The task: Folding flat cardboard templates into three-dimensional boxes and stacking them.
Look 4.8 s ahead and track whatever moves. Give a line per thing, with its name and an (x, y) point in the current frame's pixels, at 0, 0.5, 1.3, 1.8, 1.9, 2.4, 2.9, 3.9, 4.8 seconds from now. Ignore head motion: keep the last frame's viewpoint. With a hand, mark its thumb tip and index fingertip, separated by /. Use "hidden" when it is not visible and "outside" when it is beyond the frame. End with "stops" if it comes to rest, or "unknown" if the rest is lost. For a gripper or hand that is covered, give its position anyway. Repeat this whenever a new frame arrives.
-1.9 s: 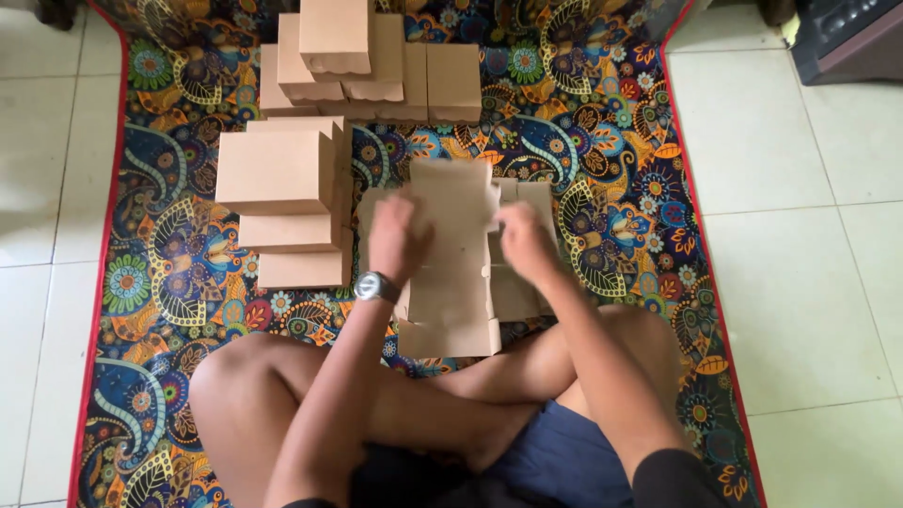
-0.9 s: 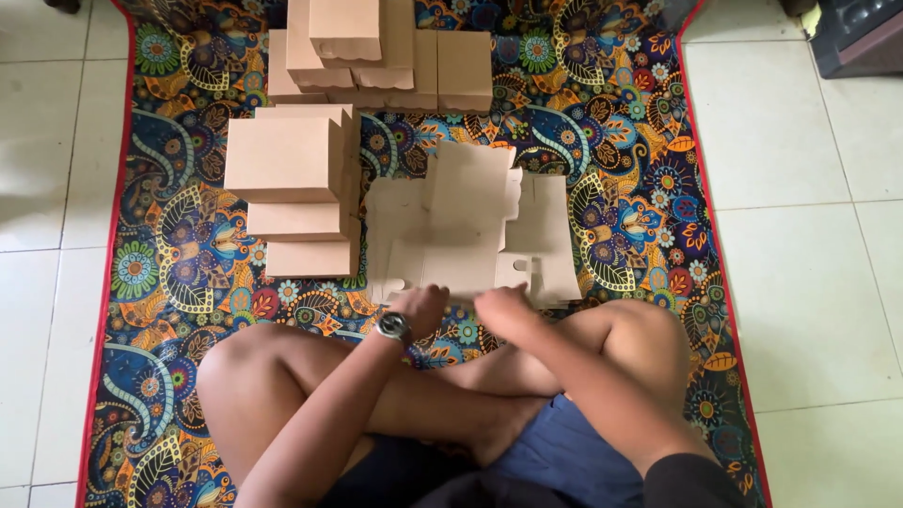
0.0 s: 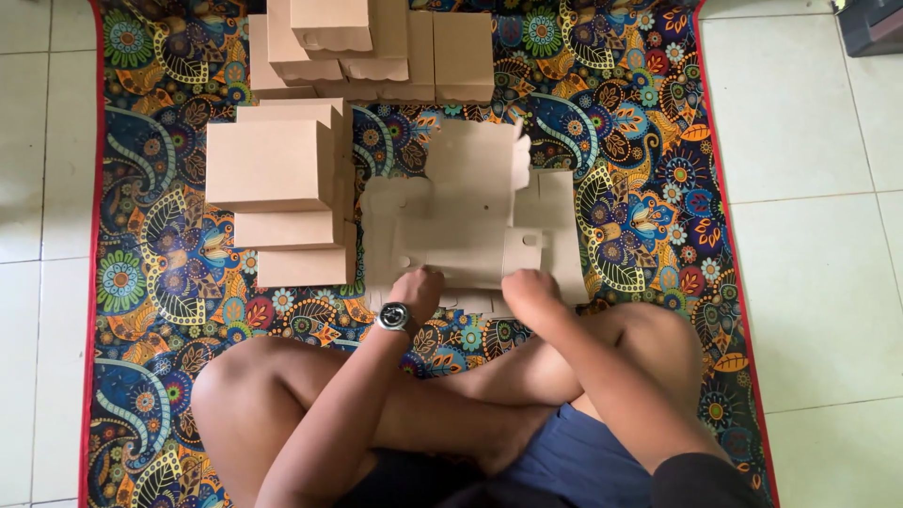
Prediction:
brown cardboard box template: (468, 214) (459, 215) (458, 220) (462, 245) (459, 244) (468, 243) (464, 253) (461, 263) (475, 261)
left hand: (429, 285)/(433, 290) (440, 276)/(443, 261) (439, 285)/(443, 275) (438, 291)/(432, 296) (427, 283)/(430, 284) (439, 289)/(439, 241) (433, 272)/(442, 258) (405, 208)/(407, 191) (436, 229)/(438, 223)
right hand: (517, 289)/(517, 301) (498, 283)/(491, 237) (510, 292)/(495, 260) (500, 290)/(513, 270) (505, 283)/(513, 271) (499, 255)/(497, 226) (513, 264)/(516, 259) (515, 203)/(507, 189) (520, 229)/(520, 235)

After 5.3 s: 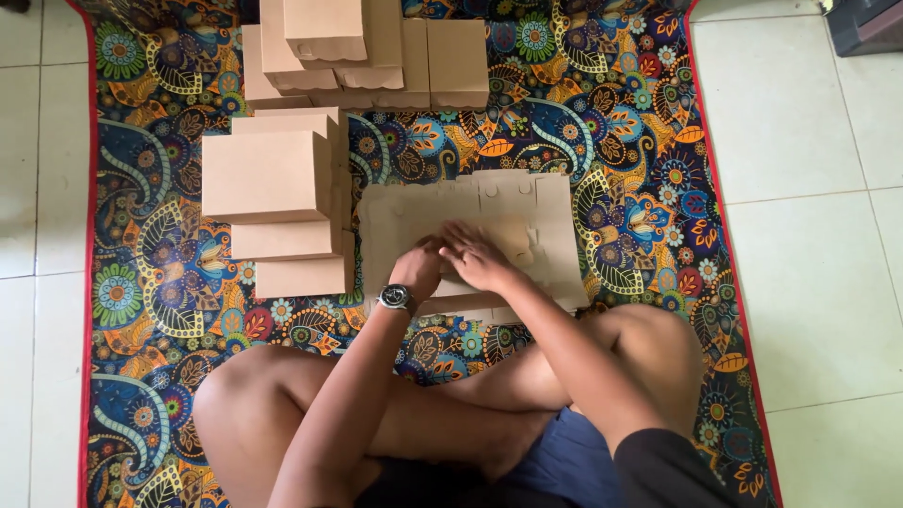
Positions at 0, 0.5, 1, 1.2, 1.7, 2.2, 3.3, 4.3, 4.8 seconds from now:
brown cardboard box template: (473, 268) (480, 259) (480, 257) (473, 262) (480, 268) (480, 259) (465, 223) (475, 220) (474, 217)
left hand: (436, 266)/(443, 253) (437, 256)/(445, 246) (445, 265)/(459, 258) (456, 299)/(467, 280) (466, 315)/(475, 293) (424, 234)/(424, 190) (419, 248)/(405, 233) (447, 270)/(437, 249) (450, 268)/(445, 250)
right hand: (437, 244)/(442, 231) (536, 212)/(556, 211) (562, 194)/(565, 191) (495, 227)/(495, 218) (486, 247)/(503, 227) (558, 195)/(556, 196) (472, 272)/(476, 281) (452, 278)/(460, 268) (457, 277)/(456, 257)

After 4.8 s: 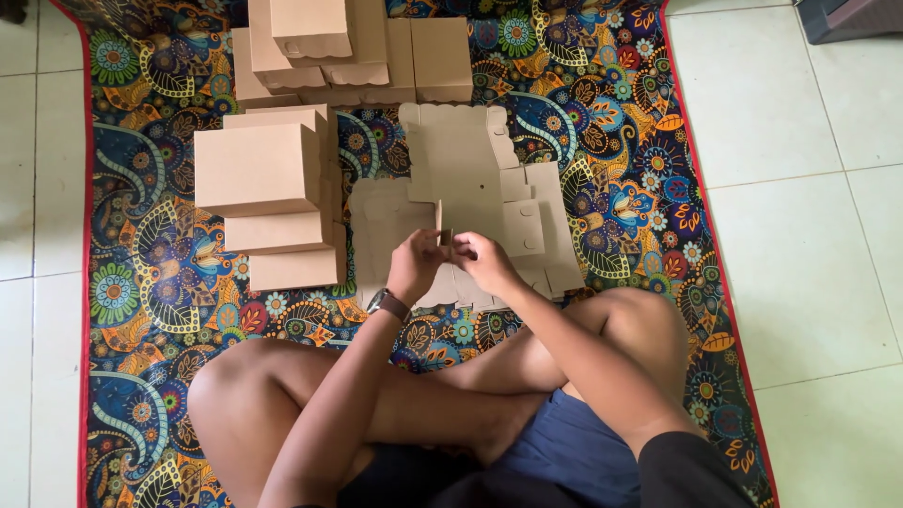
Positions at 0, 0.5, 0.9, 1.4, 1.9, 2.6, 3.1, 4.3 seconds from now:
brown cardboard box template: (466, 202) (478, 202) (462, 198) (445, 187) (448, 185) (447, 186) (447, 185) (457, 218)
left hand: (444, 253)/(439, 236) (440, 262)/(434, 244) (430, 241)/(408, 217) (460, 248)/(457, 230) (458, 261)/(464, 230) (459, 259)/(468, 229) (459, 258)/(468, 229) (439, 238)/(407, 187)
right hand: (451, 261)/(449, 242) (471, 258)/(461, 239) (519, 244)/(530, 217) (485, 243)/(501, 211) (481, 240)/(495, 217) (482, 243)/(488, 226) (481, 239)/(492, 223) (494, 236)/(517, 200)

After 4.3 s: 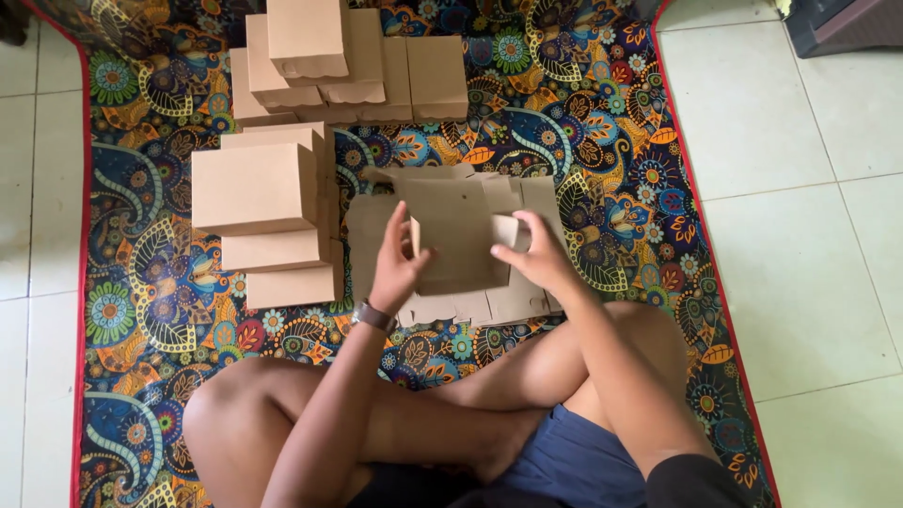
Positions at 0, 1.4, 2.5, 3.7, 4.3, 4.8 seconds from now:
brown cardboard box template: (454, 233) (488, 236) (453, 213) (418, 224) (412, 220) (435, 227)
left hand: (436, 253)/(404, 203) (446, 253)/(442, 257) (407, 231)/(408, 216) (466, 263)/(464, 247) (459, 261)/(459, 245) (467, 272)/(470, 247)
right hand: (491, 250)/(514, 214) (455, 264)/(450, 262) (496, 223)/(530, 208) (476, 253)/(477, 263) (479, 249)/(471, 255) (458, 240)/(490, 212)

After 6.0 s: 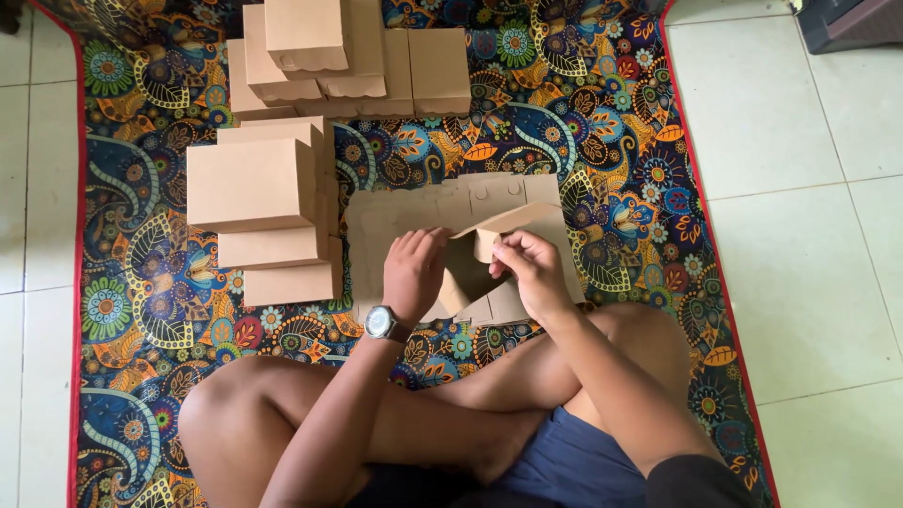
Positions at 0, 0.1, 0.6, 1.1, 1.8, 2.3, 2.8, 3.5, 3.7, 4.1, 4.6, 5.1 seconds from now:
brown cardboard box template: (477, 254) (476, 250) (478, 248) (484, 247) (489, 253) (468, 240) (442, 245) (438, 238) (439, 238) (448, 246) (467, 226) (467, 224)
left hand: (443, 241)/(450, 232) (442, 242)/(450, 235) (463, 247)/(460, 245) (468, 250)/(466, 245) (466, 252)/(461, 225) (407, 220)/(411, 197) (461, 243)/(460, 240) (468, 254)/(461, 229) (475, 261)/(462, 229) (489, 268)/(483, 238) (509, 304)/(480, 286) (485, 300)/(476, 302)
right hand: (496, 244)/(493, 253) (489, 248)/(490, 254) (475, 252)/(478, 253) (481, 248)/(485, 245) (473, 243)/(484, 238) (519, 207)/(519, 212) (482, 242)/(480, 234) (480, 244)/(477, 241) (479, 241)/(483, 228) (478, 260)/(490, 211) (500, 227)/(520, 195) (499, 225)/(523, 194)

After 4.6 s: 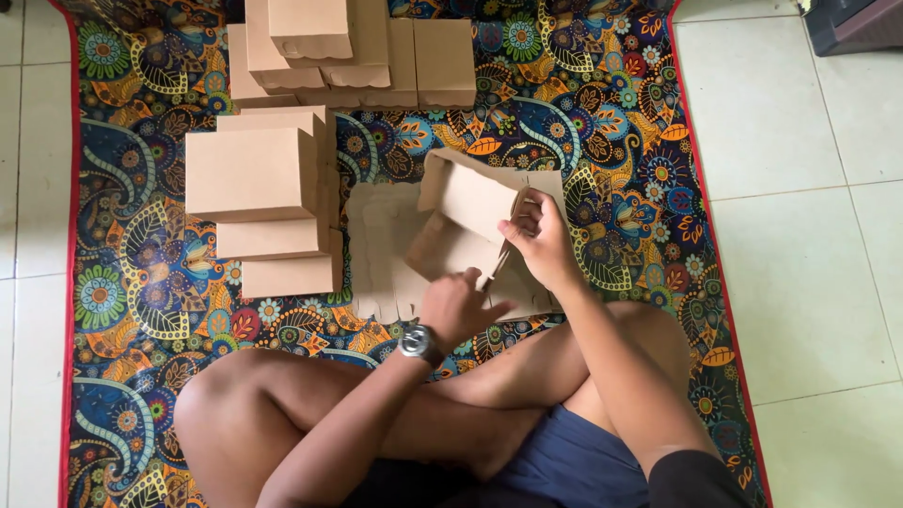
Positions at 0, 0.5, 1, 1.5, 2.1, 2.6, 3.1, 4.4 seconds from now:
brown cardboard box template: (466, 223) (465, 221) (459, 223) (445, 231) (460, 252) (457, 243) (455, 243) (445, 225)
left hand: (508, 302)/(479, 284) (483, 298)/(474, 300) (467, 292)/(475, 291) (480, 271)/(480, 275) (410, 227)/(403, 193) (401, 242)/(409, 225) (403, 257)/(421, 235) (420, 256)/(402, 225)
right hand: (499, 224)/(520, 192) (498, 222)/(522, 190) (495, 227)/(515, 193) (479, 241)/(493, 205) (520, 226)/(514, 203) (523, 237)/(493, 219) (505, 275)/(490, 236) (481, 220)/(490, 197)

